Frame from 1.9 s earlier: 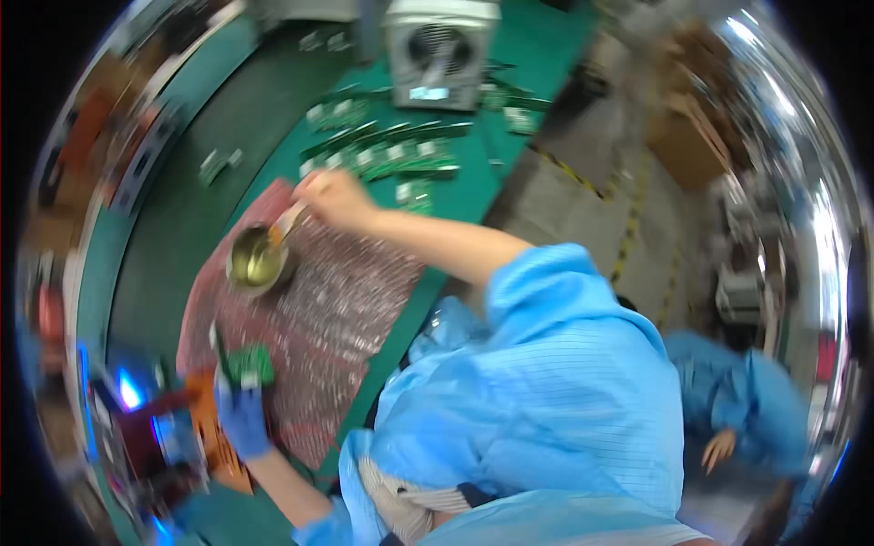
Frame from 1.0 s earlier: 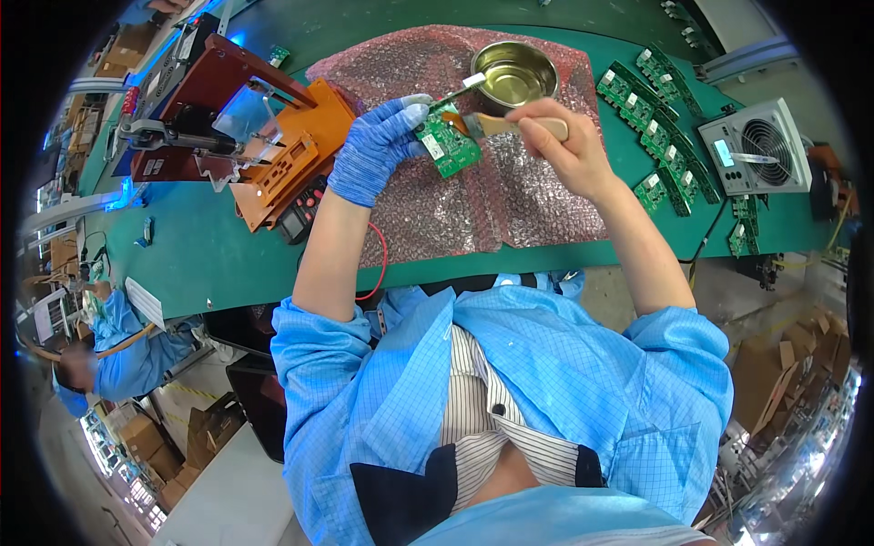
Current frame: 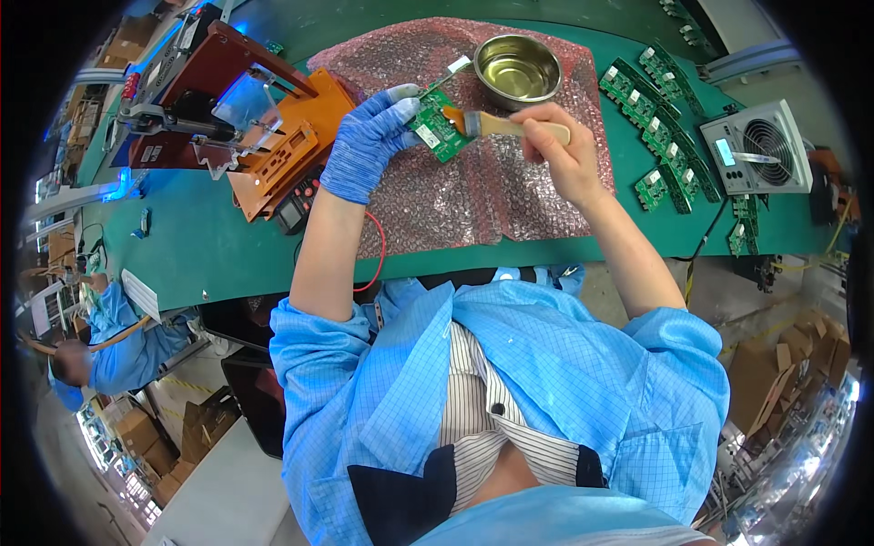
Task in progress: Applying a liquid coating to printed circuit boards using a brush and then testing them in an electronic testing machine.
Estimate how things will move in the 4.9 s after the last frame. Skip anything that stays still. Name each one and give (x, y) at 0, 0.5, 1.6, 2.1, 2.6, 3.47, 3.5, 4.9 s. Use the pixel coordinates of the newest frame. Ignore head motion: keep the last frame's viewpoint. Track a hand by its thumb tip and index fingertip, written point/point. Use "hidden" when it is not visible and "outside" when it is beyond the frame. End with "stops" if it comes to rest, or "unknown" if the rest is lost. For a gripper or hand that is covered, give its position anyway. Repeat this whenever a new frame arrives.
wooden-handled brush: (503, 126) (488, 137) outside (427, 49) (455, 101) hidden hidden (175, 91)
green circuit board: (437, 123) (426, 90) (307, 19) (307, 19) (307, 19) hidden hidden hidden
green circuit board: hidden hidden outside (382, 87) (267, 168) (281, 153) stops
red-handled test fixture lever: (131, 87) (131, 87) (131, 87) (131, 87) hidden hidden hidden (211, 111)
left hand: (408, 104)/(415, 92) (392, 92)/(389, 81) (361, 32)/(357, 27) (358, 91)/(378, 81) (274, 178)/(269, 178) (290, 172)/(279, 165) (289, 175)/(278, 164) (276, 201)/(273, 171)
right hand: (532, 127)/(517, 124) (511, 134)/(503, 135) outside (444, 95)/(436, 70) (453, 129)/(457, 114) (183, 16)/outside (173, 21)/(191, 3) (225, 136)/(199, 109)

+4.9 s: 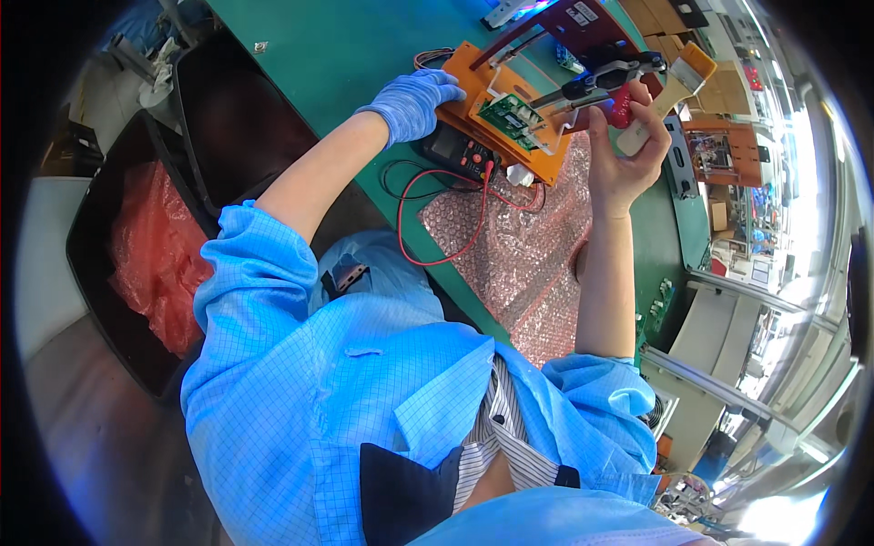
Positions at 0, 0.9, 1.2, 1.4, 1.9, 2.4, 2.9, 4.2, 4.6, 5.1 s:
wooden-handled brush: (666, 98) (738, 81) (712, 111) (694, 132) (602, 282) (598, 282) (616, 312) (605, 287) (588, 270) (585, 281)
green circuit board: (513, 119) (513, 119) (513, 119) (502, 119) (533, 156) (550, 191) (512, 240) (540, 236) (537, 247) (539, 232)
red-handled test fixture lever: (621, 105) (692, 54) (688, 50) (685, 47) (678, 39) (670, 31) stops
left hand: (423, 105)/(457, 94) (415, 108)/(448, 94) (441, 109)/(456, 87) (468, 109)/(465, 81) (493, 140)/(495, 135) (521, 161)/(514, 173) (491, 215)/(515, 212) (556, 208)/(550, 206) (563, 221)/(553, 217) (562, 213)/(553, 207)
right hand: (593, 112)/(637, 107) (704, 18)/(689, 27) (694, 42)/(690, 52) (705, 142)/(695, 134) (623, 298)/(613, 293) (615, 293)/(607, 289) (632, 326)/(624, 321) (617, 307)/(615, 296) (593, 281)/(591, 271) (596, 291)/(591, 286)

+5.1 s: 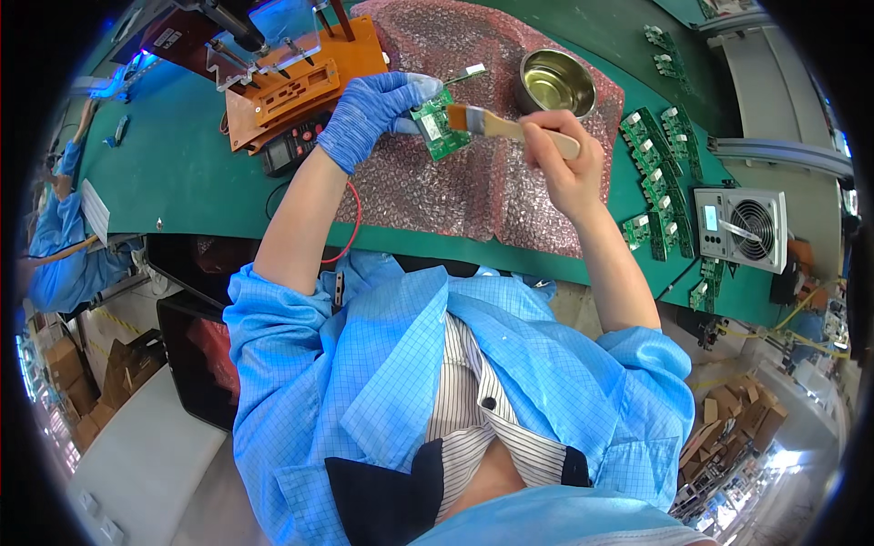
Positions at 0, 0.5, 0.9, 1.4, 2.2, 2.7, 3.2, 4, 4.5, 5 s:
wooden-handled brush: (508, 130) (514, 120) (518, 119) (509, 105) (673, 64) (683, 81) (586, 25) (439, 32) (386, 3) outside
green circuit board: (440, 121) (437, 120) (434, 87) (427, 75) (432, 0) outside stops
green circuit board: (668, 66) (668, 66) (668, 66) (668, 66) (668, 66) (656, 45) (551, 5) (293, 89) stops
left hand: (428, 89)/(430, 88) (430, 90)/(432, 86) (410, 65)/(413, 63) (398, 55)/(401, 56) outside (413, 32)/(410, 25) (469, 64)/(461, 36) (289, 104)/(284, 99) (287, 118)/(277, 100) (282, 131)/(273, 113)
right hand: (531, 130)/(527, 127) (533, 127)/(528, 123) (536, 119)/(532, 124) (542, 98)/(532, 107) (662, 68)/(667, 69) (668, 81)/(677, 79) (582, 52)/(588, 46) (433, 66)/(439, 55) unknown

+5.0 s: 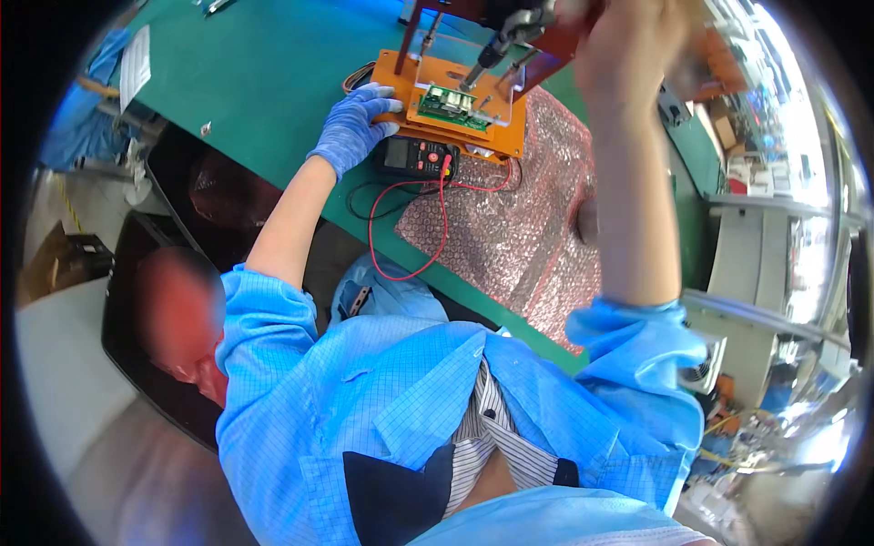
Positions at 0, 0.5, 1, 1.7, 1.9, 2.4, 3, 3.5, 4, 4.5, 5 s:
wooden-handled brush: (601, 84) (604, 25) (606, 32) (683, 29) (673, 154) (612, 245) (637, 272) (607, 249) (586, 266) (577, 244) (590, 244)
green circuit board: (452, 106) (452, 106) (452, 106) (452, 106) (457, 105) (514, 172) (523, 206) (552, 232) (551, 224) (551, 213) (552, 224)
red-handled test fixture lever: (590, 20) (553, 56) (569, 58) hidden hidden hidden outside stops
left hand: (390, 126)/(396, 104) (397, 117)/(410, 99) (404, 120)/(409, 105) (429, 126)/(417, 101) (436, 107)/(427, 88) (466, 159)/(466, 165) (510, 168)/(518, 169) (557, 195)/(553, 192) (551, 196)/(551, 186) (556, 192)/(552, 185) (558, 202)/(558, 190)
right hand: outside (564, 52)/(578, 53) (541, 66)/(574, 55) (686, 45)/(673, 45) (693, 181)/(691, 177) (636, 257)/(627, 255) (659, 283)/(649, 280) (622, 261)/(618, 253) (604, 269)/(596, 267) (592, 251)/(591, 243) (612, 251)/(603, 254)

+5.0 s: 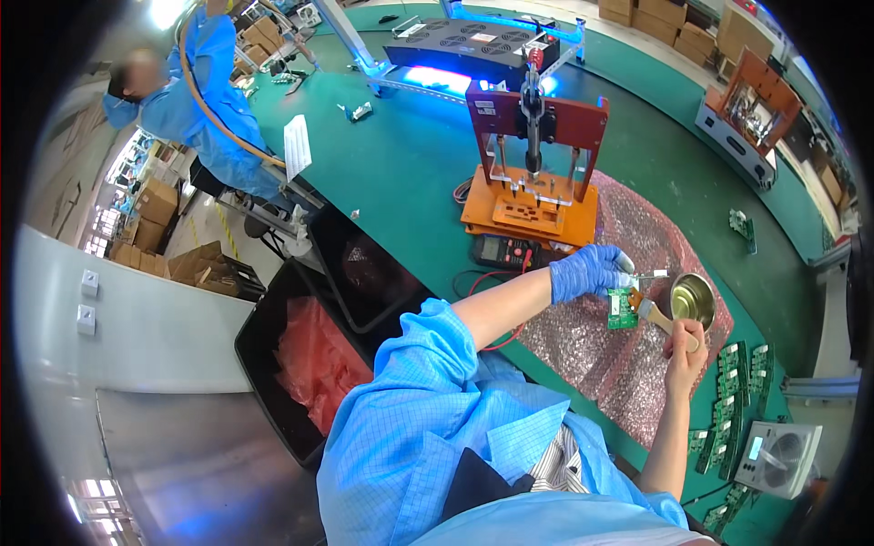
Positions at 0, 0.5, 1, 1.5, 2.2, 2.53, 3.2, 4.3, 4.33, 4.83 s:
wooden-handled brush: (661, 319) (658, 312) (639, 324) (749, 258) (752, 241) (715, 216) (657, 221) hidden hidden hidden
green circuit board: (624, 304) (627, 264) (631, 260) (650, 203) (630, 155) (630, 155) (630, 155) hidden hidden hidden
green circuit board: (742, 225) (742, 225) (742, 225) (742, 225) (726, 221) (682, 219) (510, 217) (530, 209) stops
red-handled test fixture lever: (535, 61) (535, 61) (535, 61) (535, 61) (535, 61) (535, 61) (535, 61) hidden hidden (551, 94)
left hand: (628, 282)/(630, 271) (613, 241)/(613, 231) (616, 240)/(615, 231) (643, 180)/(636, 180) (635, 240)/(638, 236) (638, 246)/(638, 214) (498, 225)/(499, 213) (517, 221)/(511, 210) (518, 221)/(512, 210) (526, 219)/(522, 208)
right hand: (682, 324)/(676, 328) (674, 321)/(670, 323) (656, 326)/(652, 331) (745, 268)/(747, 263) (744, 246)/(749, 239) (710, 246)/(714, 229) (651, 244)/(658, 240) (559, 48)/(560, 48) (557, 46)/(557, 47) (517, 31)/(523, 30)

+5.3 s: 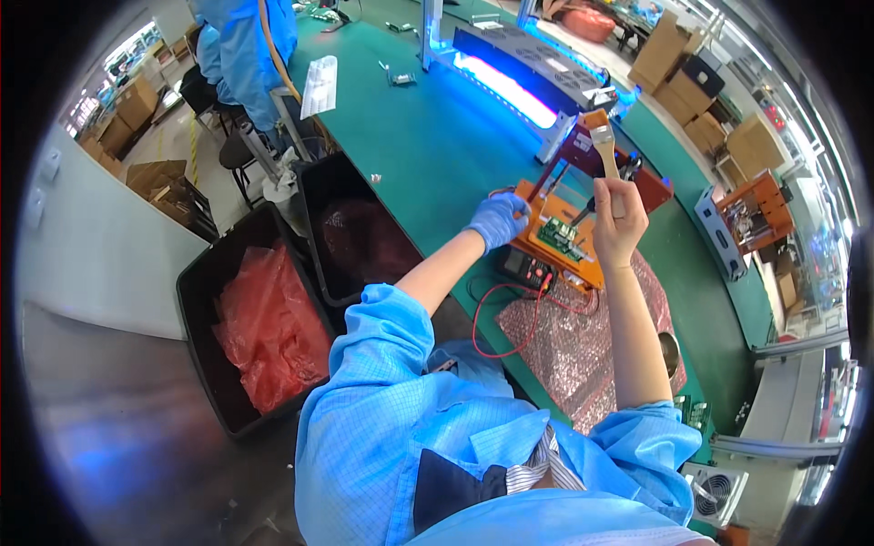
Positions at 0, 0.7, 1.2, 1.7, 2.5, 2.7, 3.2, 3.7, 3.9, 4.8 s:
wooden-handled brush: (608, 161) (642, 184) (647, 155) (680, 249) (696, 348) (680, 368) (668, 372) (665, 379) (676, 392) (668, 392)
green circuit board: (561, 239) (561, 239) (561, 239) (561, 239) (562, 221) (578, 279) (615, 326) (632, 316) (635, 311) (600, 314)
red-handled test fixture lever: (621, 188) (623, 198) (625, 199) (651, 133) (647, 124) stops
left hand: (525, 219)/(524, 213) (517, 222)/(520, 213) (524, 225)/(527, 216) (525, 236)/(532, 222) (549, 230)/(542, 212) (561, 274)/(558, 257) (590, 329)/(592, 316) (611, 309)/(608, 308) (615, 300)/(613, 300) (598, 293)/(599, 297)
right hand: (601, 182)/(605, 185) (609, 196)/(630, 171) (625, 197)/(640, 181) (661, 113)/(652, 126) (703, 367)/(702, 362) (693, 388)/(690, 383) (683, 381)/(677, 379) (679, 384)/(672, 385) (689, 398)/(684, 397) (685, 407)/(681, 404)

